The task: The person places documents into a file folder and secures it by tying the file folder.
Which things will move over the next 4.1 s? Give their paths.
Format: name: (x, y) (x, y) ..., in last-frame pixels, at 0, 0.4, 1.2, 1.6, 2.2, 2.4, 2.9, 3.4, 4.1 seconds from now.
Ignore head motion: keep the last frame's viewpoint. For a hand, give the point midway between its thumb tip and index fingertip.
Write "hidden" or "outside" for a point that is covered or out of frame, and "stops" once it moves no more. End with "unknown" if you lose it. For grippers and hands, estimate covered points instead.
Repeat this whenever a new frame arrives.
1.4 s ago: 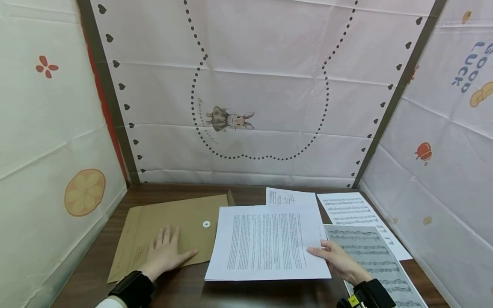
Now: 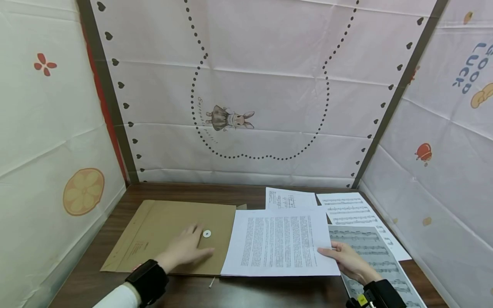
stack of printed text pages: (280, 241) (284, 241) (288, 241) (286, 239) (283, 240) (281, 238) (280, 231) stops
left hand: (199, 236) (211, 231) (216, 235) stops
right hand: (303, 246) (307, 245) (310, 241) (309, 237) (306, 237) (305, 235) (303, 232) (302, 231) (298, 236)

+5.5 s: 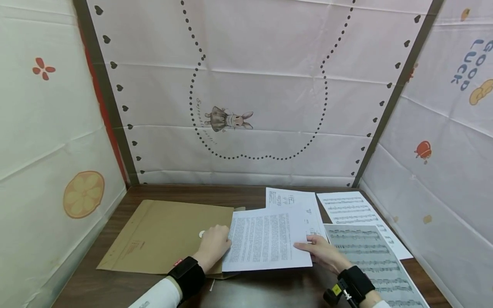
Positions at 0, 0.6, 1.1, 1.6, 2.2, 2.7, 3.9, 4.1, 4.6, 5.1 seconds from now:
brown string-tie file folder: (173, 236) (175, 235) (175, 235) (175, 234) (176, 234) (180, 231) (182, 231) stops
stack of printed text pages: (259, 239) (254, 238) (250, 236) (247, 234) (246, 234) (245, 233) (242, 237) (241, 237) (239, 237) (236, 237)
right hand: (281, 240) (266, 239) (256, 238) (249, 237) (246, 237) (241, 238) (233, 241) (231, 241) (223, 239) (220, 239)

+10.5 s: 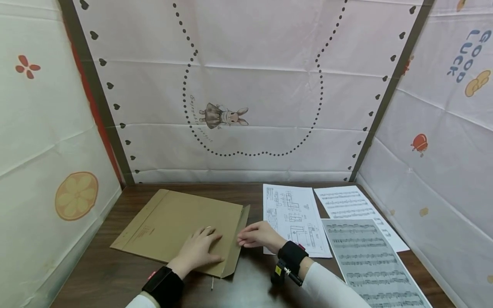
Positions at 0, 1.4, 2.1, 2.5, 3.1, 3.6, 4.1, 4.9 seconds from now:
brown string-tie file folder: (183, 228) (169, 239) stops
stack of technical drawings: (293, 219) (293, 219) (293, 219) (293, 219) (293, 220) (288, 225) stops
left hand: (213, 245) (236, 236) (262, 257) (266, 259) stops
right hand: (229, 234) (270, 227) (287, 226) (289, 228) (289, 232) (287, 235) (288, 238) (299, 225)

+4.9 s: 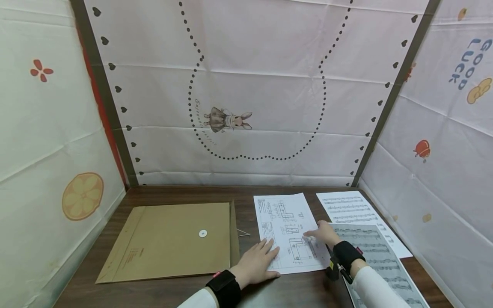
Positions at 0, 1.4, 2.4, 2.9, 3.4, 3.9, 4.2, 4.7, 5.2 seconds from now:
stack of technical drawings: (289, 231) (290, 230) (293, 226) (293, 227) (283, 229) (273, 235) (271, 240) (264, 246) (260, 248)
left hand: (270, 260) (268, 261) (255, 240) (254, 238) (246, 239) (235, 240) (229, 245) (220, 249) (211, 250)
right hand: (301, 228) (304, 219) (311, 216) (310, 219) (301, 220) (293, 222) stops

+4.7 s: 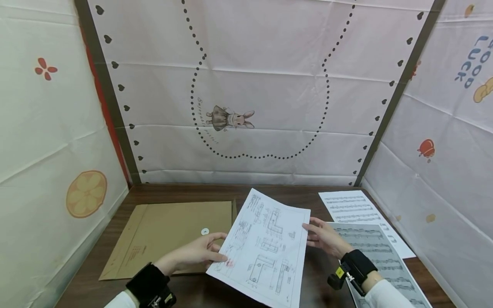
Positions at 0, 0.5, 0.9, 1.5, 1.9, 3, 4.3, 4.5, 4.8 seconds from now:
stack of technical drawings: (266, 245) (261, 247) (259, 235) (252, 229) (247, 228) (244, 243) (274, 226) (278, 224) (281, 226)
left hand: (221, 247) (213, 248) (205, 239) (211, 237) (212, 237) (200, 245) (205, 239) (206, 238) (211, 234)
right hand: (293, 220) (293, 222) (297, 220) (293, 218) (289, 222) (278, 236) (298, 221) (302, 219) (304, 218)

